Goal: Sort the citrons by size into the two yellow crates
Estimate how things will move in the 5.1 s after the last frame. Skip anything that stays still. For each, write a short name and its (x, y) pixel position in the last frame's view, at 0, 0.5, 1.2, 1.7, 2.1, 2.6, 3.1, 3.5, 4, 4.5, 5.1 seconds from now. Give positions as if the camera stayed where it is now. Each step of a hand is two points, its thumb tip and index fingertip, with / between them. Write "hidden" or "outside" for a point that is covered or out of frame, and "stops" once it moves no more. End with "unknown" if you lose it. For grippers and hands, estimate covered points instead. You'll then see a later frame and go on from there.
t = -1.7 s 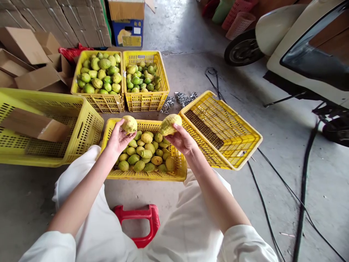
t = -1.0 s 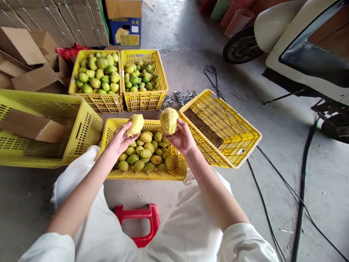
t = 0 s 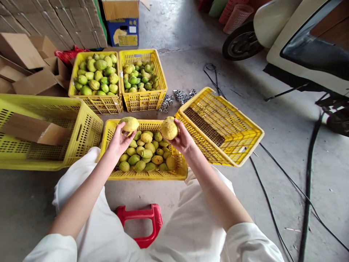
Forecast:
bumpy yellow speckled citron: (168, 129) (162, 136) (159, 129) (161, 127) (163, 126) (163, 125) (161, 128) (167, 124) (167, 128) (165, 127) (166, 125)
left hand: (125, 123)/(124, 122) (130, 123)/(131, 122) (131, 122)/(127, 123) (133, 122)/(129, 123) (129, 123)/(128, 122) (119, 122)/(119, 120) (118, 120)/(121, 121) (122, 123)/(123, 122) stops
right hand: (171, 118)/(171, 121) (161, 124)/(161, 131) (160, 124)/(162, 126) (166, 122)/(164, 123) (165, 122)/(165, 122) (167, 121)/(164, 121) (164, 123)/(166, 123) (172, 120)/(171, 121) (168, 122)/(169, 121) (166, 122)/(168, 123) (169, 120)/(171, 120)

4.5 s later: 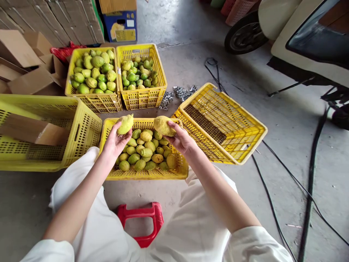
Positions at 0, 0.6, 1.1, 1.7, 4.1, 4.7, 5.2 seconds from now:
left hand: (121, 122)/(121, 119) (121, 122)/(122, 121) (129, 123)/(126, 122) (125, 120)/(124, 121) unknown
right hand: (165, 120)/(168, 121) (169, 118)/(171, 118) (171, 116)/(173, 116) (172, 118)/(171, 123) (161, 167)/(163, 163) (158, 167)/(158, 166) (159, 167)/(159, 169)

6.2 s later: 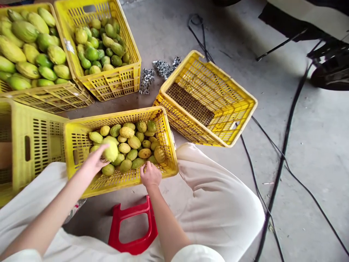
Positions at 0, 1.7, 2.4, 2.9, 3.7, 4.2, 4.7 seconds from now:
large bumpy green citron: hidden (77, 151) (78, 153) (76, 154) (92, 155) (91, 139) (85, 131)
small yellow oval citron: hidden hidden hidden hidden (129, 148) (130, 125) (134, 113)
right hand: (145, 166)/(145, 167) (152, 144)/(154, 141) (152, 143)/(155, 140) unknown

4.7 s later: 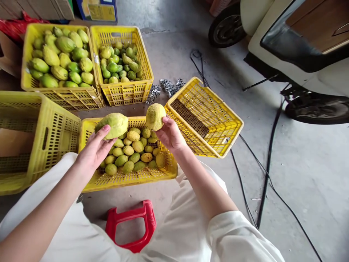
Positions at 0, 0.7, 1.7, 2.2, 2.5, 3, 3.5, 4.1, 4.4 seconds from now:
large bumpy green citron: (112, 126) (110, 123) (115, 120) (114, 120) (116, 126) (118, 128) (122, 126) (118, 126) (117, 126)
small yellow oval citron: (155, 116) (144, 118) (156, 114) (149, 116) (149, 115) (148, 117) (150, 114) stops
left hand: (109, 125)/(104, 120) (106, 122)/(101, 116) (110, 122)/(108, 119) (108, 120)/(108, 117) (108, 121)/(106, 116) (111, 122)/(112, 119) (114, 124)/(112, 119) (111, 123)/(109, 119) (109, 123)/(110, 122)
right hand: (159, 117)/(159, 115) (149, 117)/(150, 116) (164, 104)/(155, 110) (155, 110)/(152, 113) (155, 110)/(151, 113) (152, 114)/(149, 111) (154, 108)/(154, 111) (157, 108)/(152, 111) (159, 108)/(153, 110)

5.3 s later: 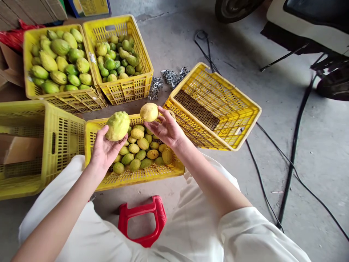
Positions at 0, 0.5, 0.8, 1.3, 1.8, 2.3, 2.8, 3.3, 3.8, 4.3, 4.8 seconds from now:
large bumpy green citron: (117, 126) (117, 130) (117, 128) (119, 128) (120, 129) (123, 128) (122, 129) (118, 125) (119, 125) (121, 128) (127, 128)
small yellow oval citron: (149, 112) (151, 115) (150, 113) (147, 113) (145, 115) (152, 116) (153, 112) (151, 112) (149, 112) (143, 117) (145, 119)
left hand: (109, 125)/(109, 122) (107, 125)/(109, 125) (108, 125)/(109, 122) (110, 126)/(115, 123) (116, 128)/(120, 122) (121, 129)/(118, 126) (118, 131)/(117, 121) (113, 128)/(114, 122) (113, 127)/(114, 120) (116, 125)/(116, 121) (119, 129)/(118, 126)
right hand: (155, 106)/(156, 110) (155, 106)/(153, 111) (152, 108)/(152, 108) (151, 111)/(155, 110) (151, 111)/(148, 111) (158, 98)/(150, 110) (159, 99)/(151, 105) (159, 100)/(151, 107) (151, 107)/(151, 109) (149, 115)/(149, 115) (145, 113)/(145, 116)

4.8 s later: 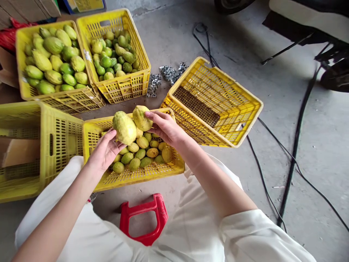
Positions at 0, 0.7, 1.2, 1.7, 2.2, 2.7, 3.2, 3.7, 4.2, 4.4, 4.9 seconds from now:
large bumpy green citron: (124, 127) (125, 133) (121, 130) (120, 131) (119, 130) (122, 132) (118, 130) (120, 130) (118, 126) (120, 127) (119, 129)
small yellow oval citron: (142, 118) (144, 124) (147, 116) (148, 113) (148, 110) (147, 108) (147, 112) (151, 114) (151, 110) (149, 113) (146, 110)
left hand: (116, 129)/(115, 125) (122, 130)/(125, 125) (116, 126)/(117, 125) (112, 125)/(113, 124) (112, 126)/(110, 122) (115, 128)/(113, 127) (111, 125)/(114, 125) (116, 128)/(112, 127) (113, 126)/(111, 120) (114, 126)/(111, 123) (113, 126)/(113, 124)
right hand: (141, 112)/(142, 114) (135, 124)/(138, 117) (142, 116)/(146, 111) (146, 111)/(150, 108) (148, 109)/(150, 106) (150, 105)/(153, 108) (150, 106)/(152, 109) (152, 95)/(151, 106) (153, 98)/(153, 109) (150, 100)/(150, 110) (148, 104)/(150, 105)

